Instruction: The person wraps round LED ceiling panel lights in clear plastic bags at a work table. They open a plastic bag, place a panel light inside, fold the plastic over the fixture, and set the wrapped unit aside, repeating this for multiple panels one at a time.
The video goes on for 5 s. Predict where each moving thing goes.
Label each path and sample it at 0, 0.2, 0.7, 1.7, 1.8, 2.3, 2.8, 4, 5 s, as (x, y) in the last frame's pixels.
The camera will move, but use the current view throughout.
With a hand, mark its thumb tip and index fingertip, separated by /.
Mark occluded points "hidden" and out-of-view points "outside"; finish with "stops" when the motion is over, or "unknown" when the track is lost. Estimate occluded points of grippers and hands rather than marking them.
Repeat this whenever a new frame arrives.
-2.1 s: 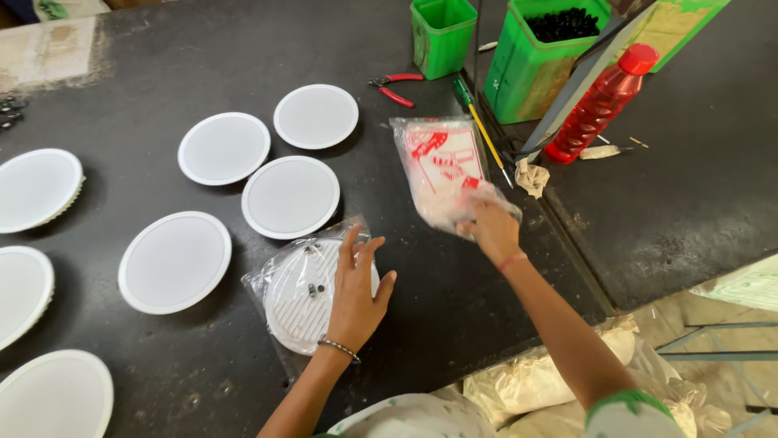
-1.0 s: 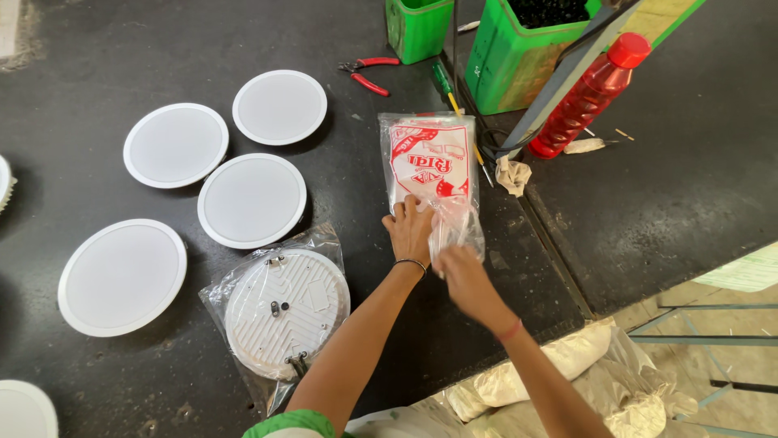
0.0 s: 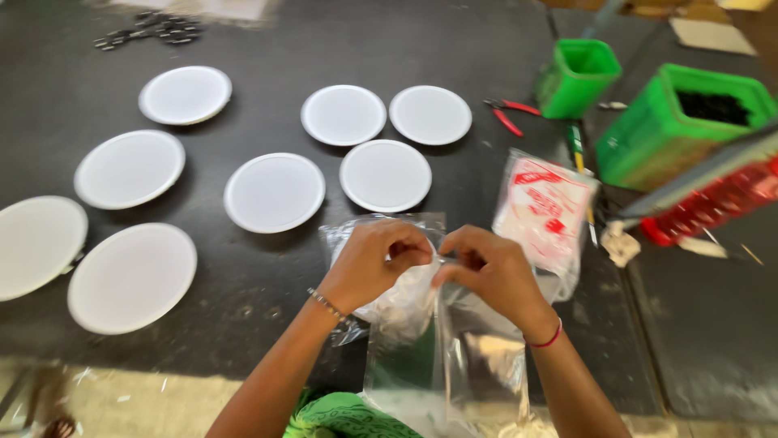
clear plastic bag: (440, 335) (359, 308) (321, 319) (169, 317) (154, 317) (150, 313) (181, 283) (189, 305) (164, 219)
clear plastic bag: hidden hidden hidden (307, 411) (310, 407) (292, 363) stops
left hand: (425, 255)/(425, 244) (288, 251)/(286, 245) (206, 298)/(205, 296) (108, 273)/(104, 275) (104, 272)/(101, 271) (104, 272)/(93, 267) (182, 240)/(84, 183) (119, 243)/(115, 285) (145, 272)/(141, 227)
right hand: (438, 275)/(452, 256) (414, 256)/(416, 249) (398, 232)/(392, 235) (330, 414)/(345, 418) (332, 411)/(336, 411) (278, 296)/(277, 245) (184, 231)/(182, 226) (223, 220)/(234, 228) (419, 253)/(429, 247)

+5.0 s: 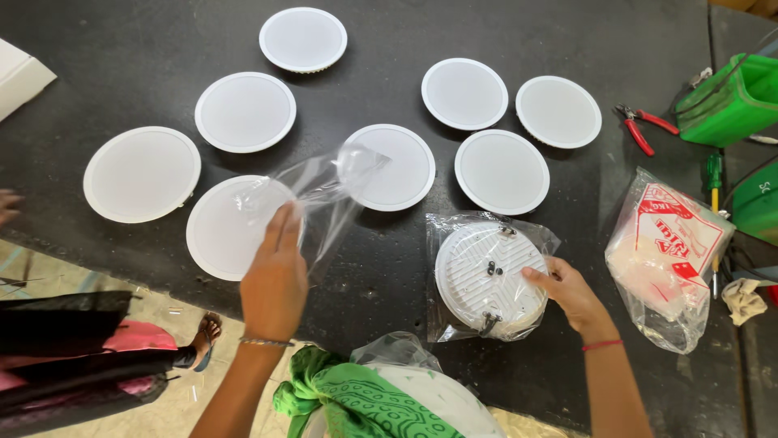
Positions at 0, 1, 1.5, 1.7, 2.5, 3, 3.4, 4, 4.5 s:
stack of plastic-wrapped round panel lights: (491, 277) (342, 161) (164, 76) (142, 68) (103, 78) stops
round white LED panel light: (142, 174) (142, 174) (142, 174) (142, 174) (141, 161) (276, 113) (492, 320) (496, 361) (488, 314)
clear plastic bag: (319, 201) (343, 253) (323, 223) (308, 224) (335, 219) (319, 238) (349, 231) (373, 262) (388, 268)
left hand: (294, 250)/(298, 206) (347, 286)/(349, 253) (347, 257)/(349, 234) (344, 249)/(344, 230) (352, 272)/(357, 247) (340, 277)/(348, 234) (403, 277)/(417, 258) (410, 302)/(429, 266) (435, 331)/(457, 274)
right hand: (529, 271)/(533, 264) (387, 177)/(380, 142) (155, 45)/(177, 59) (128, 34)/(161, 56) (159, 192)/(134, 171) (314, 43)/(317, 57) (531, 257)/(517, 266) (536, 305)/(522, 313) (537, 290)/(522, 292)

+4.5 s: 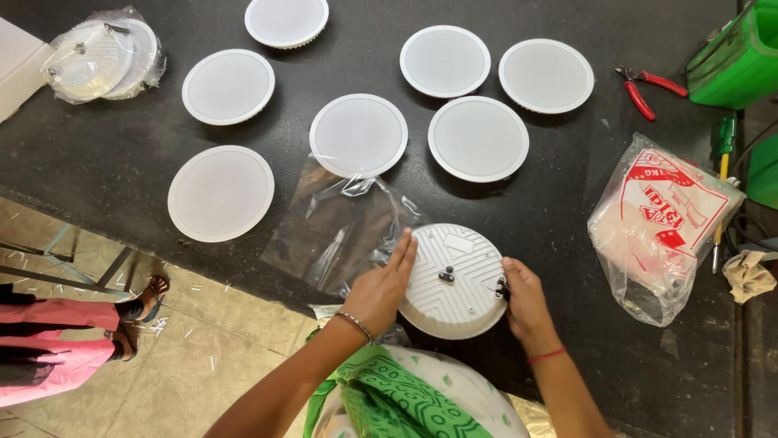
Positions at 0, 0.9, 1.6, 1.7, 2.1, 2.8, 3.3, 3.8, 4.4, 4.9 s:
round white LED panel light: (449, 280) (415, 268) (466, 263) (464, 269) (454, 242) (449, 240) (450, 307) (444, 326) (457, 327) (443, 329)
clear plastic bag: (340, 229) (308, 239) (459, 235) (458, 239) (453, 261) (453, 253) (454, 286) (445, 307) (462, 315) (446, 318)
left hand: (388, 293)/(411, 237) (418, 209)/(408, 208) (465, 265)/(441, 234) (427, 268)/(404, 249) (427, 330)/(423, 342) (450, 276)/(460, 265) (411, 225)/(415, 234) (424, 243)/(425, 250) (468, 308)/(465, 276) (461, 280)/(466, 255)
right hand: (507, 259)/(493, 262) (468, 275)/(460, 259) (507, 298)/(501, 290) (512, 303)/(504, 293) (490, 278)/(486, 264) (507, 296)/(492, 281) (494, 266)/(471, 255) (469, 291)/(460, 278) (472, 276)/(468, 274) (470, 271)/(466, 276)

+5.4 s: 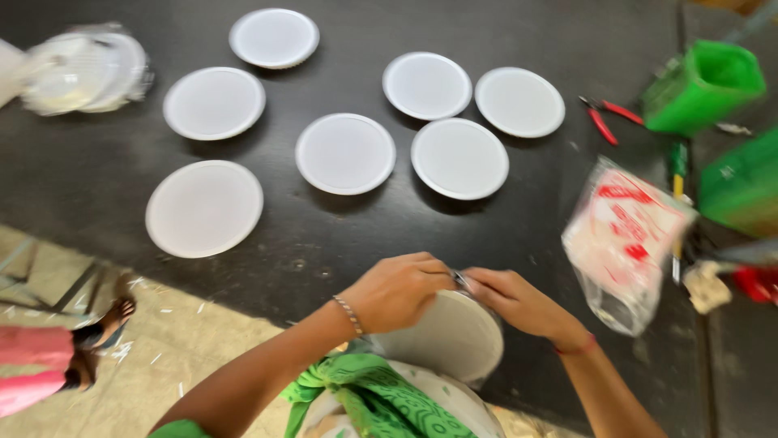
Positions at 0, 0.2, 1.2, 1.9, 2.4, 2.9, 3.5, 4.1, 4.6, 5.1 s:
round white LED panel light: (440, 336) (446, 335) (77, 141) (99, 157) stops
clear plastic bag: (441, 328) (447, 326) (87, 142) (109, 154) stops
clear plastic bag: (338, 329) (338, 329) (338, 329) (338, 333) (354, 261) (301, 266) (332, 271) (223, 290) (15, 178) outside
left hand: (431, 298)/(450, 290) (440, 290)/(439, 266) (60, 136)/(69, 132) (282, 263)/(269, 214) (334, 239)/(333, 241) (374, 248)/(361, 183) (346, 188)/(345, 190) (167, 229)/(177, 255) outside (48, 199)/(41, 192)
right hand: (471, 289)/(459, 290) (477, 295)/(468, 280) (453, 272)/(439, 272) (364, 316)/(359, 316) (370, 273)/(378, 234) (388, 254)/(384, 249) (395, 238)/(398, 239) (268, 209)/(285, 229) (132, 139)/(125, 133) (226, 241)/(195, 216)

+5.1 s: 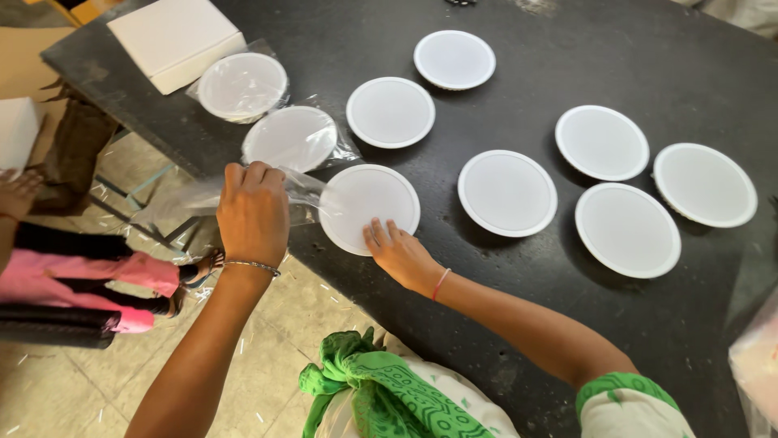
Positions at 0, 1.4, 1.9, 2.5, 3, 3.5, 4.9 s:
round white LED panel light: (370, 209) (544, 333) (509, 322) (477, 318) (470, 319) (456, 283) (472, 345)
clear plastic bag: (225, 198) (389, 261) (407, 286) (383, 267) (460, 275) (452, 277) (474, 318)
left hand: (287, 188)/(283, 181) (435, 304)/(451, 274) (460, 352)/(475, 300) (493, 260)/(488, 257) (444, 309)/(420, 294) (437, 351)/(426, 370) (428, 272)/(435, 287)
right hand: (384, 252)/(368, 223) (603, 379)/(584, 343) (549, 351)/(535, 328) (526, 348)/(511, 331) (493, 372)/(484, 344) (471, 332)/(469, 310) (514, 307)/(492, 294)

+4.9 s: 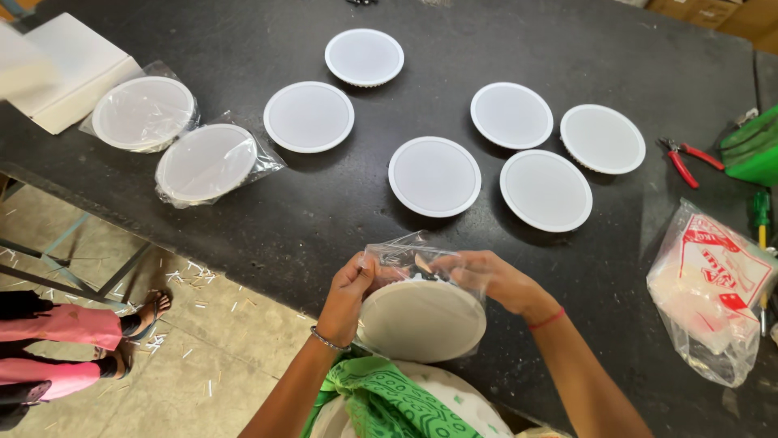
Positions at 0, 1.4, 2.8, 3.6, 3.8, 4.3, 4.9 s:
red-printed packet of plastic bags: (714, 286) (714, 286) (714, 286) (714, 286) (712, 283) (739, 282) (733, 278)
round white LED panel light: (422, 320) (415, 326) (188, 154) hidden hidden hidden hidden
clear plastic bag: (424, 296) (417, 317) (203, 149) hidden hidden hidden hidden
left hand: (369, 259)/(379, 273) (416, 283)/(411, 266) (241, 169)/(220, 130) unknown
right hand: (453, 275)/(434, 268) (425, 277)/(423, 287) (427, 251)/(423, 226) (658, 351)/(662, 332) (698, 340)/(701, 324) (693, 311)/(708, 308) (724, 318)/(723, 312)

